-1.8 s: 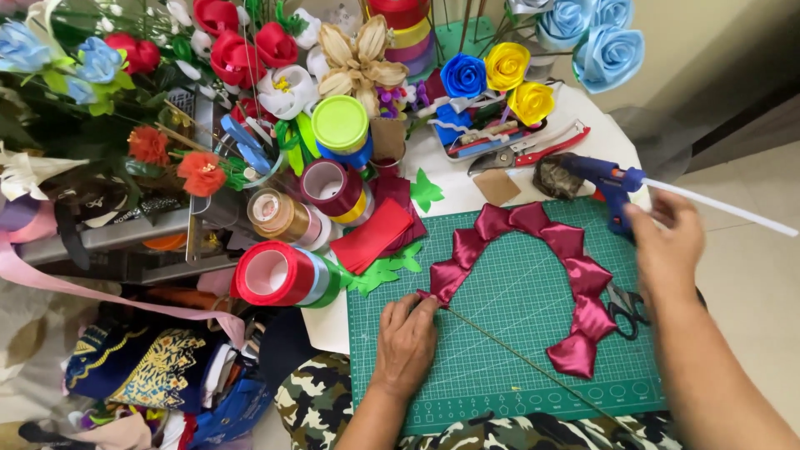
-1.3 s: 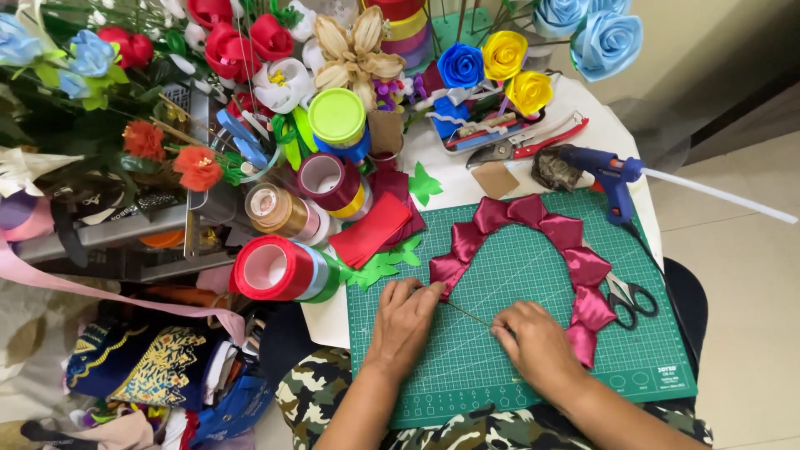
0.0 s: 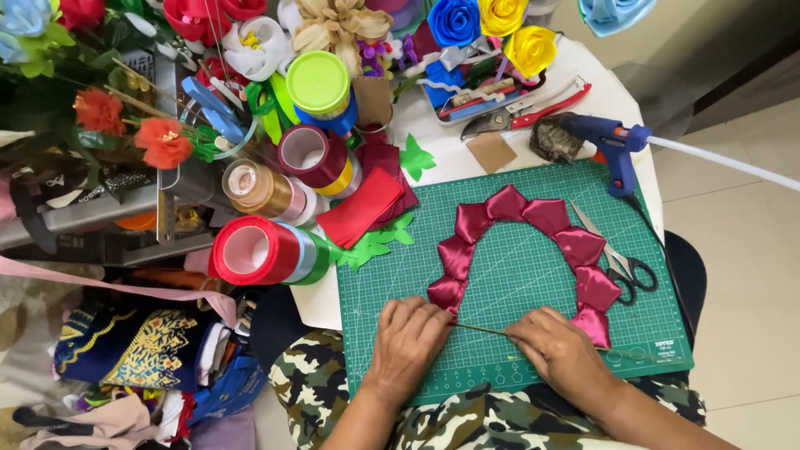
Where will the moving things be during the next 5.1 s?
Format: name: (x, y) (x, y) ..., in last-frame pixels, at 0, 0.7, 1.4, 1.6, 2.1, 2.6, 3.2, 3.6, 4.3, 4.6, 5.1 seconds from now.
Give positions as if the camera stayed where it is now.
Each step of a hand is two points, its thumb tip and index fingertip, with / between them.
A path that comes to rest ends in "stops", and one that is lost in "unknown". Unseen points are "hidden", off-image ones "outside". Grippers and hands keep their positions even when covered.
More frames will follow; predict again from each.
green wire flower stem: (550, 340) (551, 335) (552, 333) (553, 331) (555, 326) (565, 318) stops
left hand: (454, 324)/(447, 313) (445, 319)/(438, 295) (446, 306)/(438, 302) (444, 305)/(438, 302) (445, 302)/(440, 299) (439, 293)/(444, 295) (439, 289)/(445, 284) (455, 308)/(435, 312) (466, 332)/(457, 320) (463, 330)/(465, 312) (472, 351)/(472, 313)
right hand: (510, 343)/(504, 331) (511, 335)/(506, 322) (514, 333)/(503, 319) (514, 333)/(503, 319) (516, 328)/(504, 314) (519, 318)/(507, 305) (520, 315)/(510, 300) (524, 308)/(509, 294) (519, 312)/(505, 298) stops

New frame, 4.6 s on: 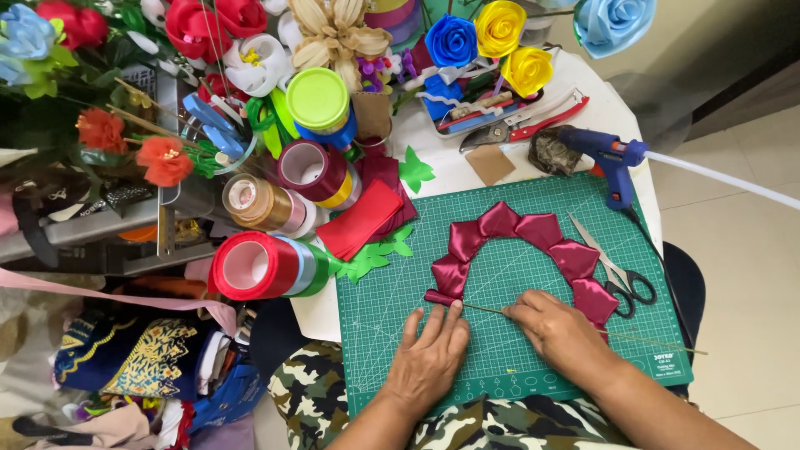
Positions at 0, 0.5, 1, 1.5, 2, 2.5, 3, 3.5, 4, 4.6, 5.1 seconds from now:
blue hot glue gun: (611, 154) (611, 154) (611, 154) (611, 154) (611, 154) (611, 154) (619, 168) (525, 292) (513, 295) (517, 277) (522, 262)
green wire flower stem: (568, 326) (568, 326) (568, 327) (567, 323) (565, 327) (563, 330) (565, 330) (507, 316) (507, 316) (527, 320) (548, 327)
left hand: (461, 342)/(463, 323) (470, 362)/(470, 324) (473, 362)/(467, 324) (476, 365)/(466, 322) (478, 364)/(466, 322) (475, 349)/(463, 321) (437, 296)/(445, 280) stops
right hand: (516, 322)/(503, 309) (516, 322)/(503, 309) (517, 325)/(502, 309) (518, 323)/(501, 309) (516, 323)/(503, 311) (606, 195)/(645, 159) (599, 190)/(596, 176) (532, 311)/(528, 302) (515, 314)/(516, 295) (523, 294)/(524, 283) (523, 279)/(523, 275)

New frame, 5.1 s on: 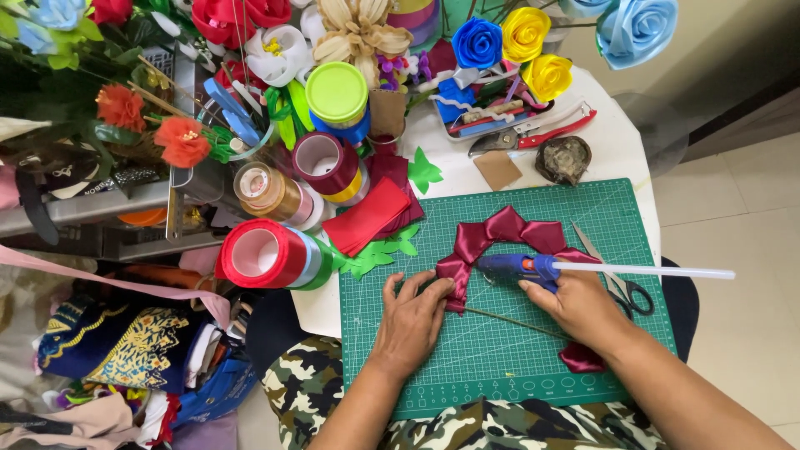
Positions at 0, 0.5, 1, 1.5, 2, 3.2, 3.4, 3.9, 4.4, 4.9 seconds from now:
blue hot glue gun: (526, 269) (607, 200) (600, 165) stops
green wire flower stem: (550, 334) (558, 338) (561, 339) (558, 336) (559, 336) (561, 322) (561, 320) (559, 312) (557, 316) (558, 320)
left hand: (444, 299)/(452, 283) (442, 301)/(450, 286) (443, 301)/(444, 287) (441, 301)/(442, 286) (436, 314)/(435, 297) (435, 295)/(435, 270) (435, 292)/(436, 270) (435, 288)/(436, 279) (439, 275)/(437, 273) (443, 278)/(444, 274)
right hand: (525, 286)/(525, 282) (593, 215)/(601, 216) (585, 183)/(594, 169) (526, 340)/(529, 317) (526, 340)/(520, 326) (526, 319)/(520, 312) (526, 316)/(519, 307) (527, 304)/(515, 297) stops

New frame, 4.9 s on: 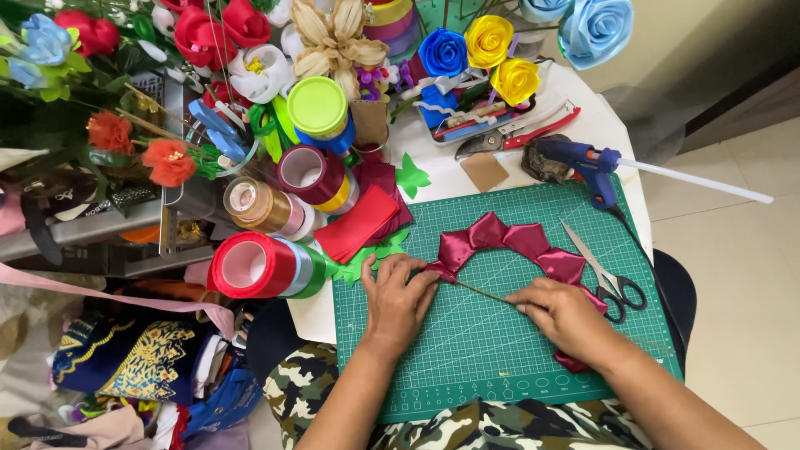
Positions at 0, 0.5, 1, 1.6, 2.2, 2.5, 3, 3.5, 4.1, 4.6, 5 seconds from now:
blue hot glue gun: (589, 162) (589, 162) (589, 162) (569, 232) (513, 283) (509, 281) (521, 269) (532, 264) (537, 252) (542, 252) (555, 253)
maroon satin petal strip: (515, 238) (524, 245) (525, 249) (523, 250) (527, 250) (525, 249) (524, 246) (517, 242) (493, 236) stops
green wire flower stem: (550, 319) (549, 323) (549, 322) (550, 322) (517, 315) (514, 314) (535, 320) (545, 324) stops
right hand: (519, 307)/(509, 303) (522, 319)/(509, 307) (596, 206)/(632, 188) (555, 249)/(555, 276) (514, 301)/(516, 292) (508, 297)/(514, 288) (527, 292)/(531, 284) (532, 285)/(540, 280) (533, 272)/(538, 264) (538, 271)/(544, 268) (551, 272)/(559, 272)

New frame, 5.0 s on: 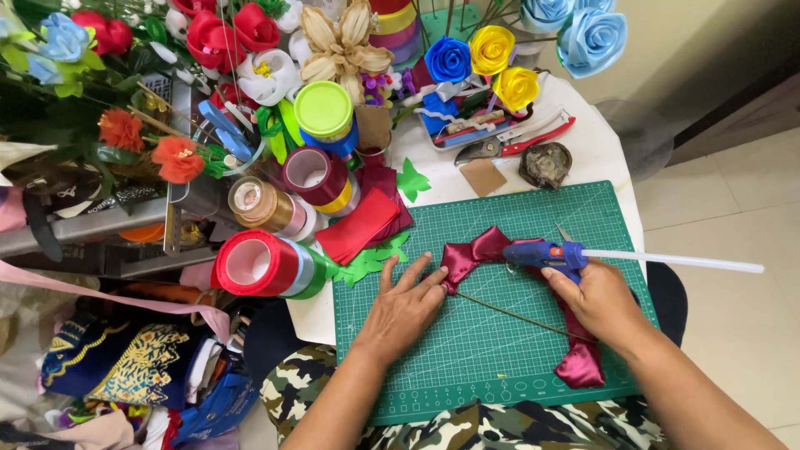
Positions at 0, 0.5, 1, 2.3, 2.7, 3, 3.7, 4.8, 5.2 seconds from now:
blue hot glue gun: (552, 256) (561, 260) (613, 210) (590, 172) stops
maroon satin petal strip: (494, 244) (500, 247) (528, 259) (512, 272) stops
green wire flower stem: (546, 328) (546, 329) (547, 331) (534, 348) (532, 368) (531, 368) (530, 366) (536, 355) (536, 353)
left hand: (442, 296)/(440, 294) (442, 297)/(440, 296) (436, 303)/(435, 299) (423, 330)/(420, 324) (429, 338)/(427, 329) (435, 291)/(429, 265) (437, 291)/(439, 256) (438, 284)/(440, 256) (466, 267)/(463, 238)
right hand: (548, 275)/(555, 276) (559, 281)/(568, 284) (599, 226)/(601, 237) (512, 353)/(511, 346) (514, 370)/(506, 356) (513, 369)/(504, 355) (511, 363)/(501, 351) (520, 351)/(505, 335) (517, 352)/(502, 336)

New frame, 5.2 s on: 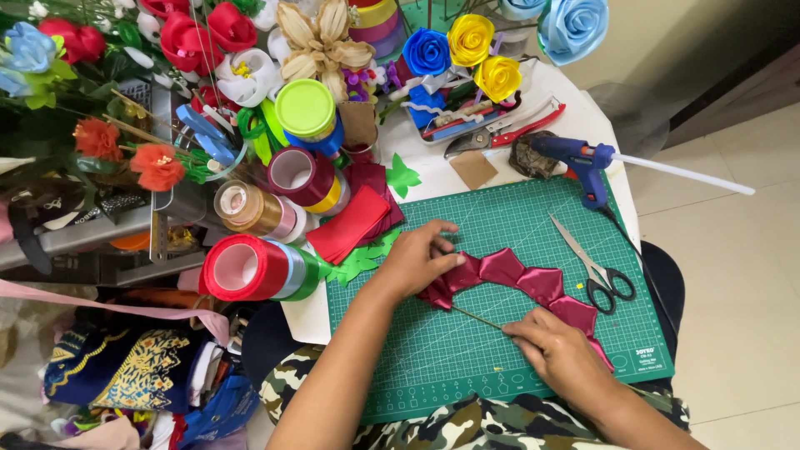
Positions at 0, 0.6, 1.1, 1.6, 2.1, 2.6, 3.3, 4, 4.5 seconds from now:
left hand: (461, 261)/(458, 231) (501, 270)/(509, 250) (456, 264)/(445, 256) (461, 260)/(452, 251) (460, 258)/(453, 250) (440, 286)/(449, 248) (418, 290)/(422, 271) stops
right hand: (516, 343)/(500, 328) (514, 341)/(502, 328) (499, 344)/(488, 333) (503, 344)/(489, 333) (505, 339)/(490, 327) (505, 339)/(491, 328) (509, 341)/(490, 332) (501, 341)/(491, 333) (501, 339)/(491, 327)

